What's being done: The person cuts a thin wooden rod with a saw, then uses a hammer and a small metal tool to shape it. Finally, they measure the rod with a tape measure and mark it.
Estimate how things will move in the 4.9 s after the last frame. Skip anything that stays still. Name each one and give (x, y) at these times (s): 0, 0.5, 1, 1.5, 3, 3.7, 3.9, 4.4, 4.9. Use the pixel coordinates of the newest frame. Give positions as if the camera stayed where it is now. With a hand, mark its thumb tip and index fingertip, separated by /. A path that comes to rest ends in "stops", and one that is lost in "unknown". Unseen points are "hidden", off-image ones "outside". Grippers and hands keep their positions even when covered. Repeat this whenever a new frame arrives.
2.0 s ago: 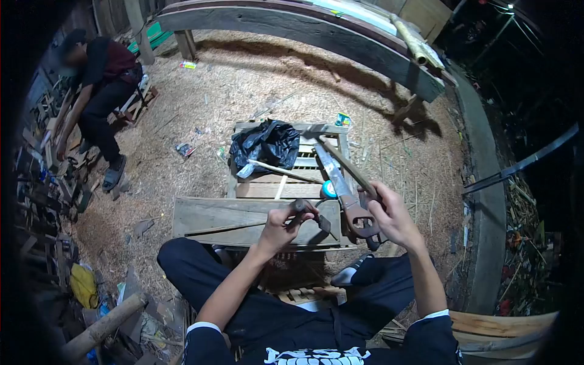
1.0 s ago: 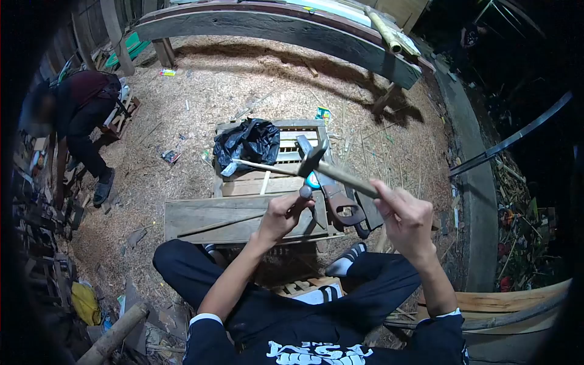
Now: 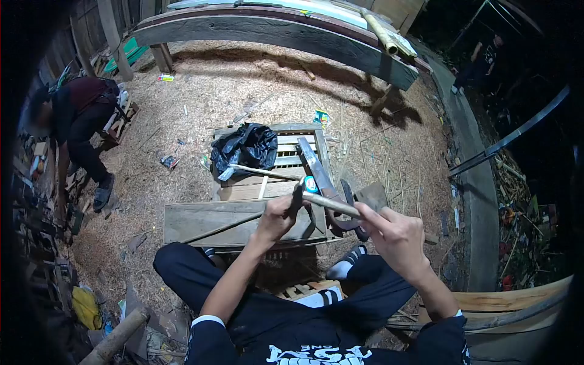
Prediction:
wooden-handled hammer: (333, 204) (332, 204) (295, 166) (279, 162) (288, 169) stops
dark metal chisel: (297, 204) (298, 210) (286, 206) (284, 202) (316, 153) (313, 154) (319, 159) stops
long thin wooden rod: (242, 222) (242, 222) (242, 222) (242, 222) (242, 222) (272, 171) (270, 178) (315, 207) (326, 211)
left hand: (300, 203)/(305, 199) (301, 208)/(303, 206) (289, 204)/(293, 200) (280, 194)/(281, 188) (311, 226)/(314, 219) (282, 198)/(280, 186) (280, 198)/(282, 191) (304, 219)/(308, 209) (312, 221)/(315, 214)
right hand: (360, 221)/(357, 202) (364, 216)/(359, 197) (318, 183)/(314, 162) (294, 176)/(294, 160) (325, 158)/(324, 146) (322, 170)/(323, 158) (319, 195)/(321, 178) (319, 214)/(318, 203) (324, 220)/(324, 212)

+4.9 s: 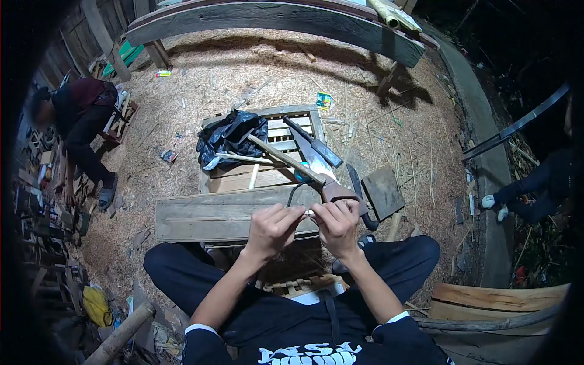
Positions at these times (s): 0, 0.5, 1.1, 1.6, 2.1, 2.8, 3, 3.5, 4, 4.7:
long thin wooden rod: (260, 217) (252, 219) (250, 222) (241, 221) (239, 214) (243, 225) (231, 220) (225, 195) (239, 176) (241, 179)
short wooden rod offcut: hidden hidden hidden hidden hidden hidden hidden (306, 202) (315, 193) (280, 218)
left hand: (299, 215)/(302, 207) (293, 222)/(294, 214) (296, 219)/(295, 212) (288, 212)/(285, 205) (284, 215)/(283, 205) (285, 207)/(282, 197) (276, 208)/(273, 200) (275, 209)/(280, 198) (288, 192)/(291, 178) (275, 225)/(275, 220)
right hand: (314, 213)/(314, 204) (312, 221)/(306, 212) (309, 215)/(310, 209) (303, 210)/(299, 201) (298, 214)/(299, 207) (291, 207)/(291, 199) (289, 207)/(286, 199) (305, 204)/(304, 201) (316, 197)/(315, 191) (283, 223)/(282, 212)

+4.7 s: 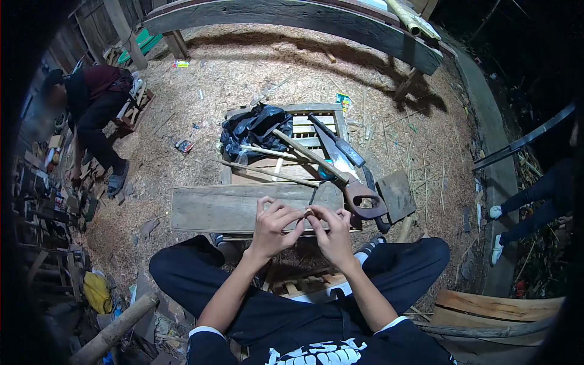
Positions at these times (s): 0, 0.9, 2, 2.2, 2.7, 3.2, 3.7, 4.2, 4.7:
long thin wooden rod: (266, 172) (266, 172) (266, 172) (266, 172) (266, 172) (266, 172) (253, 183) (231, 194) (303, 195)
blue and pink tape measure: (327, 170) (327, 170) (327, 170) (327, 170) (327, 170) (325, 168) (321, 169) (320, 158) (363, 180)
short wooden rod offcut: (307, 213) (323, 217) (339, 217) hidden hidden hidden hidden hidden hidden
left hand: (300, 219)/(302, 214) (318, 226)/(320, 211) (327, 223)/(329, 206) (324, 222)/(324, 203) (314, 211)/(314, 187) (295, 186)/(293, 163) (293, 180)/(296, 164) (269, 191)/(275, 178) (314, 184)/(313, 168)
right hand: (309, 217)/(309, 207) (330, 226)/(329, 216) (341, 216)/(346, 203) (346, 211)/(354, 194) (343, 185)/(354, 169) (324, 170)/(322, 154) (322, 172)/(315, 152) (321, 166)/(327, 138) (357, 177)/(369, 152)

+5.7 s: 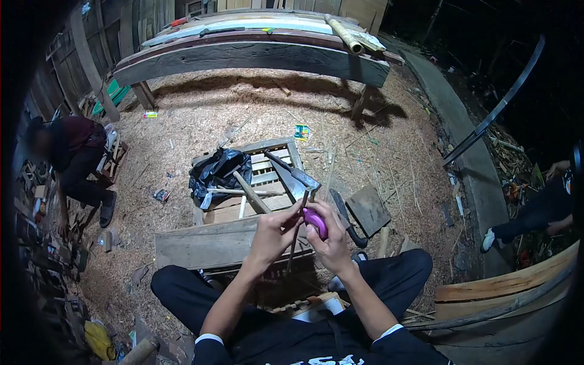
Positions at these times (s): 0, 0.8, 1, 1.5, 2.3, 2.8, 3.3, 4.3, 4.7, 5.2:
long thin wooden rod: (296, 235) (290, 224) (295, 226) (310, 230) (336, 236) (327, 230) stops
blue and pink tape measure: (315, 223) (294, 232) (291, 234) (299, 233) (313, 226) (310, 225) (309, 223) stops
left hand: (300, 219)/(303, 197) (276, 213)/(280, 213) (272, 212)/(277, 214) (263, 207)/(272, 212) (272, 221)/(269, 201) (267, 222)/(269, 209) (267, 215)/(270, 205) (275, 222)/(270, 199) stops
right hand: (307, 226)/(310, 201) (287, 238)/(283, 214) (284, 239)/(280, 218) (293, 239)/(289, 218) (305, 232)/(301, 216) (303, 233)/(297, 219) stops

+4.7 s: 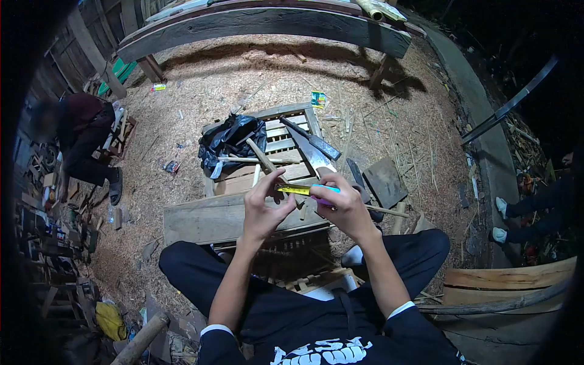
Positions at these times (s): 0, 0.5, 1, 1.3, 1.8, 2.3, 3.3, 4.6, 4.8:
long thin wooden rod: (345, 203) (345, 203) (346, 205) (345, 207) (348, 204) (360, 203) (368, 201) (226, 158) (228, 156)
blue and pink tape measure: (326, 194) (326, 194) (328, 196) (329, 198) (330, 197) (330, 197) (329, 205) (287, 154) (285, 153)
left hand: (290, 193)/(284, 167) (291, 193)/(283, 168) (294, 196)/(276, 174) (296, 195)/(274, 175) (296, 195)/(275, 176) (297, 201)/(296, 194) (304, 205)/(302, 201) (196, 192)/(191, 190) (197, 189)/(193, 187)
right hand: (319, 203)/(313, 188) (319, 205)/(313, 188) (319, 209)/(314, 193) (319, 207)/(317, 192) (320, 202)/(321, 185) (318, 204)/(320, 190) (326, 210)/(321, 206) (275, 157)/(272, 136) (273, 155)/(271, 129)

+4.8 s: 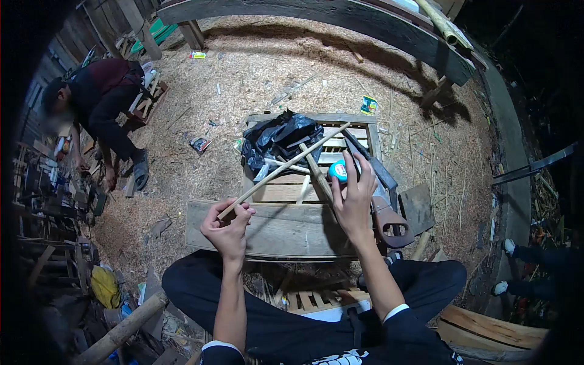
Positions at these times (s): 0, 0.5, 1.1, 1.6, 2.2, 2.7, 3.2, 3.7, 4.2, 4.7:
long thin wooden rod: (284, 168) (366, 231) (362, 248) (340, 242) (311, 236) (273, 231) (282, 230) (315, 244) (353, 231) (351, 226)
hand saw with brown handle: (379, 193) (379, 193) (379, 193) (379, 193) (379, 193) (379, 193) (377, 196) (381, 200) (411, 231) (397, 236)
left hand: (240, 201)/(234, 196) (324, 218)/(322, 215) (361, 203)/(365, 198) (377, 217)/(375, 213) (353, 234)/(354, 227) (317, 227)/(316, 221) (325, 228)/(326, 220) (353, 238)/(357, 231) (386, 234)/(392, 228) (389, 230)/(390, 225)
right hand: (335, 177)/(342, 149) (363, 234)/(360, 217) (359, 249)/(358, 230) (396, 232)/(406, 213) (368, 234)/(377, 218) (336, 223)/(344, 211) (365, 220)/(380, 204) (393, 236)/(401, 220) (419, 268)/(423, 255) (403, 274)/(405, 263)

